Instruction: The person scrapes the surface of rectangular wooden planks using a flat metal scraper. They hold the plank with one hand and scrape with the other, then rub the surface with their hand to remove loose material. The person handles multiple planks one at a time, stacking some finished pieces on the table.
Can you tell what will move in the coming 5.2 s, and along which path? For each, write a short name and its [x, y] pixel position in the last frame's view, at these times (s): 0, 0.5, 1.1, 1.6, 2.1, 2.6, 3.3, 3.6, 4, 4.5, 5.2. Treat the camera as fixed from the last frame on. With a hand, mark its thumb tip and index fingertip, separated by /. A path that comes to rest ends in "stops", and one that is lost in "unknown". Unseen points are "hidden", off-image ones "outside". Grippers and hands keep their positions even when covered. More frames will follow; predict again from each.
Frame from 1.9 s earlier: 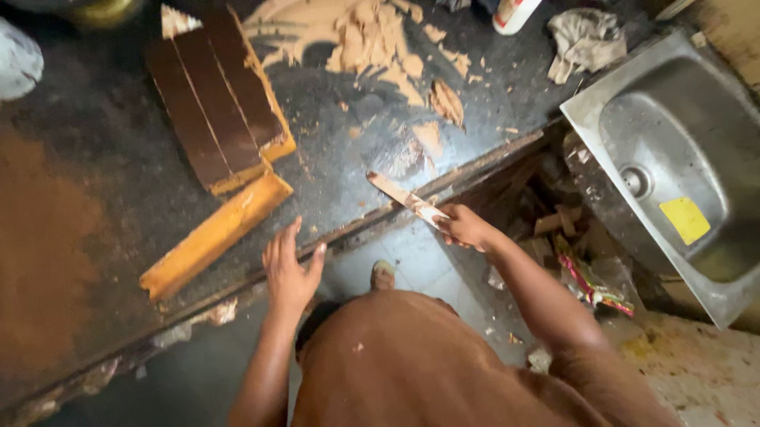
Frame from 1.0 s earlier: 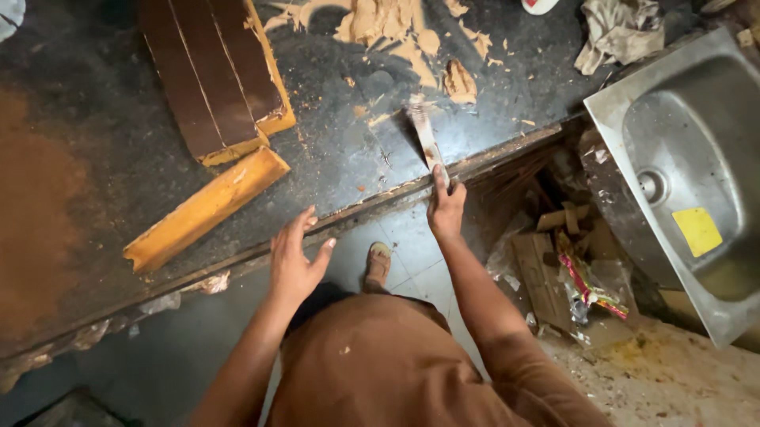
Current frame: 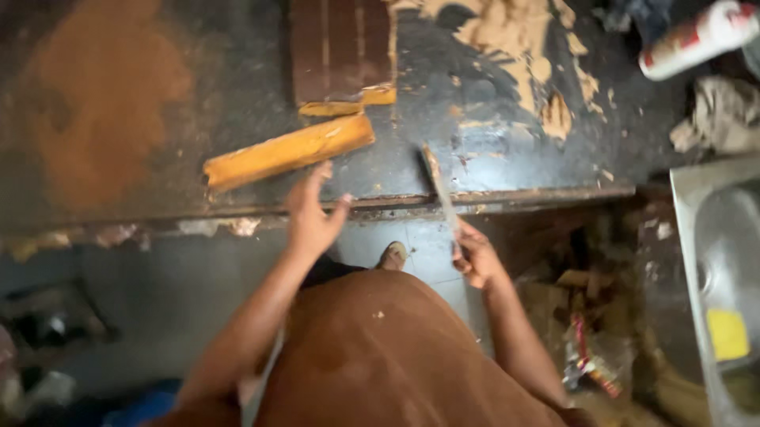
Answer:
long orange cake strip (plank-like): [289, 152] [263, 178] [274, 173] [271, 177] [251, 169] stops
flat metal scraper (palette knife): [443, 199] [344, 178] [366, 177] [313, 190] [290, 226] [325, 195] [506, 153] [424, 171] [308, 196] [333, 173] [230, 232]
left hand: [346, 198]/[324, 165] [207, 209]/[161, 186] [216, 209]/[184, 187] [208, 216]/[176, 196] [196, 214]/[174, 195] [199, 216]/[181, 198] [231, 204]/[191, 176] [197, 210]/[152, 189] [185, 221]/[146, 207] [173, 227]/[145, 204] [139, 232]/[115, 211]
right hand: [453, 237]/[447, 218] [355, 228]/[356, 203] [384, 216]/[386, 192] [334, 237]/[335, 213] [321, 264]/[317, 246] [331, 251]/[330, 239] [502, 179]/[511, 174] [442, 201]/[432, 193] [321, 247]/[325, 223] [347, 219]/[348, 201] [252, 273]/[249, 253]

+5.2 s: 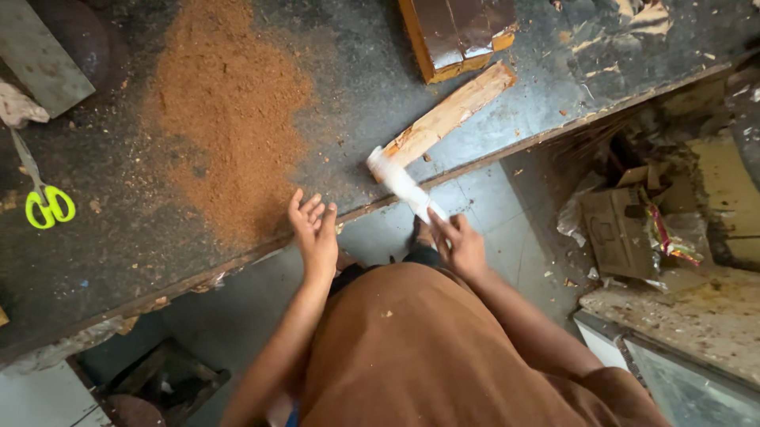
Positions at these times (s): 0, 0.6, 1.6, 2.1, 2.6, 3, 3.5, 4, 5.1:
long orange cake strip (plank-like): [443, 120] [443, 120] [443, 120] [443, 120] [443, 120] [443, 120] [443, 120] [418, 110] [403, 129]
flat metal scraper (palette knife): [410, 193] [408, 180] [405, 193] [466, 150] [439, 155] [429, 165] [531, 104] [464, 143] [635, 21]
left hand: [331, 208]/[299, 193] [334, 208]/[307, 190] [338, 186]/[347, 175] [339, 190]/[347, 178] [340, 193]/[348, 181] [333, 194]/[342, 183] [347, 164]/[336, 153] [345, 152]/[331, 144] [316, 171]/[293, 155]
right hand: [438, 228]/[436, 209] [440, 228]/[436, 203] [437, 237]/[433, 212] [487, 192]/[485, 168] [471, 203]/[466, 180] [467, 205]/[462, 183] [555, 147]/[559, 122] [528, 160]/[517, 138] [450, 93]/[466, 74]

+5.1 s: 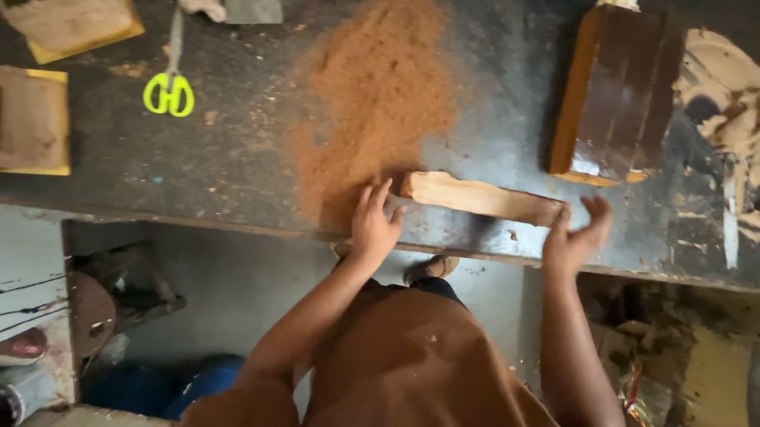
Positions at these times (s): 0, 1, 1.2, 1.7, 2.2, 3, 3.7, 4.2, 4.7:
long orange cake strip (plank-like): [484, 198] [478, 197] [478, 197] [478, 197] [478, 197] [491, 193] [506, 213] [572, 248] [550, 197]
flat metal scraper (palette knife): [730, 216] [730, 216] [730, 216] [730, 216] [730, 216] [730, 216] [730, 216] [730, 216] [732, 191]
left hand: [399, 206]/[387, 182] [350, 207]/[344, 180] [367, 209]/[358, 179] [376, 215]/[369, 188] [383, 218]/[379, 198] [420, 213]/[403, 157] [482, 227]/[459, 201] [603, 312]/[639, 268] [615, 247]/[594, 203]
right hand: [559, 205]/[583, 197] [499, 164]/[487, 162] [562, 202]/[549, 190] [392, 217]/[420, 174] [552, 226]/[589, 208] [558, 241]/[592, 210] [509, 237]/[531, 215] [602, 265]/[602, 233] [725, 237]/[743, 227]

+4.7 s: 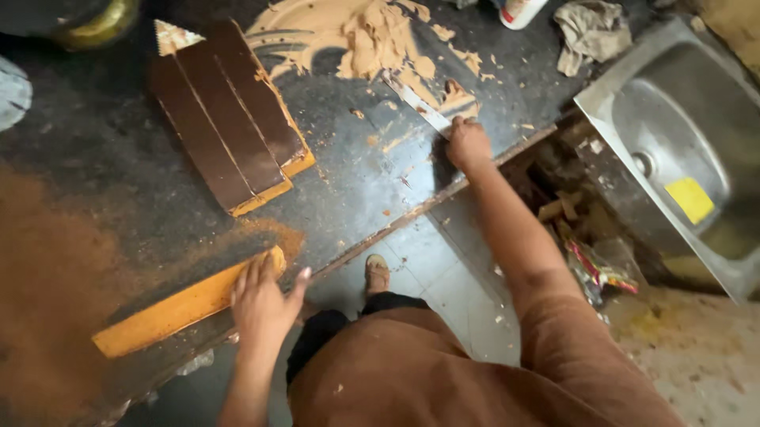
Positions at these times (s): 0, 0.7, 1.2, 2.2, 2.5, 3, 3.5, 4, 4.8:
long orange cake strip (plank-like): [190, 304] [183, 294] [216, 304] [216, 304] [216, 304] [216, 304] [266, 300] [247, 297] [223, 307]
flat metal scraper (palette knife): [423, 108] [414, 97] [450, 104] [408, 174] [474, 182] [454, 179] [365, 282] [270, 338] [315, 290]
left hand: [306, 271]/[267, 252] [288, 261]/[252, 255] [331, 241]/[325, 216] [371, 226]/[373, 210] [363, 240]/[362, 225] [271, 295]/[260, 276] [185, 350]/[160, 337] [177, 344]/[164, 325] [153, 352]/[149, 330]
right hand: [455, 140]/[458, 122] [444, 131]/[446, 116] [451, 140]/[455, 143] [437, 199]/[433, 184] [497, 212]/[496, 198] [487, 206]/[479, 197] [387, 329]/[387, 307] [302, 382]/[300, 360] [342, 327]/[338, 309]

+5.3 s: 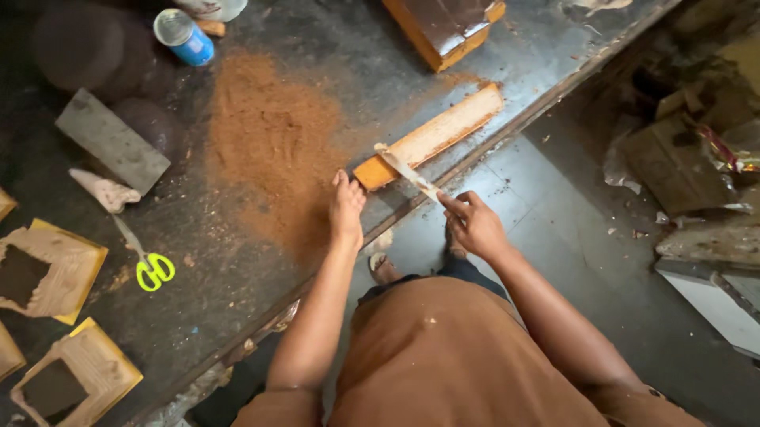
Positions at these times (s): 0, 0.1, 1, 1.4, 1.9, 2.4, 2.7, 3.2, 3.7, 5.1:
long orange cake strip (plank-like): [429, 136] [426, 137] [453, 127] [475, 130] [465, 139] stops
flat metal scraper (palette knife): [412, 176] [398, 184] [474, 146] [545, 111] [432, 190] [430, 196] [451, 176] [582, 94] [612, 35] [479, 132]
left hand: [340, 176]/[342, 171] [335, 177]/[337, 177] [341, 175]/[351, 171] [356, 180]/[360, 178] [344, 207]/[355, 196] [315, 221]/[329, 208] [319, 213]/[333, 200] [345, 196]/[343, 184] [510, 140]/[474, 111] [353, 235]/[322, 199]
right hand: [447, 215]/[440, 196] [434, 220]/[427, 202] [508, 184]/[503, 166] [578, 154]/[583, 134] [480, 217]/[470, 198] [469, 232]/[460, 212] [485, 211]/[475, 194] [597, 137]/[607, 119] [649, 54]/[646, 47] [497, 172]/[498, 158]

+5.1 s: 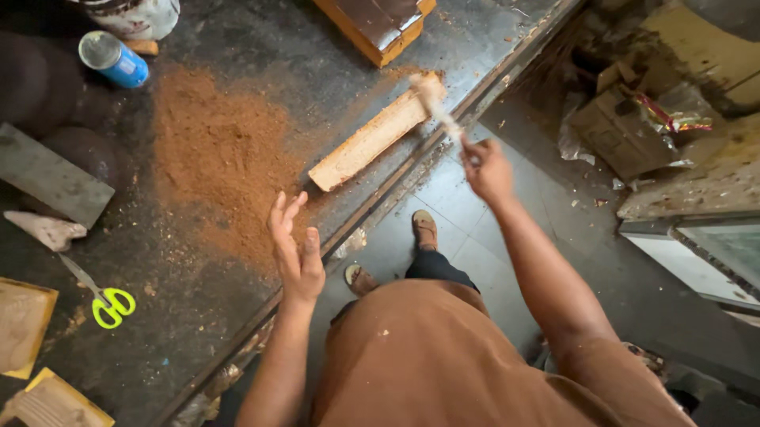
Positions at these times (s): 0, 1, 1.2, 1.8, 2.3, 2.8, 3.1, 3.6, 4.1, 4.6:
flat metal scraper (palette knife): [443, 117] [527, 50] [533, 3] [552, 9] stops
left hand: [314, 232]/[279, 196] [384, 153]/[354, 139] [310, 190]/[286, 190] [222, 307]/[217, 285] [293, 231]/[287, 221] [315, 215]/[306, 205] [334, 199]/[329, 190] [355, 181]/[351, 179] [250, 227]/[241, 212] [197, 292]/[207, 267]
right hand: [463, 156]/[462, 142] [549, 80]/[558, 67] [543, 33]/[558, 9] [256, 241]/[235, 217] [368, 137]/[360, 143] [371, 190]/[371, 149] [430, 145]/[434, 101] [483, 117]/[500, 76] [311, 239]/[289, 199] [258, 170]/[250, 169]

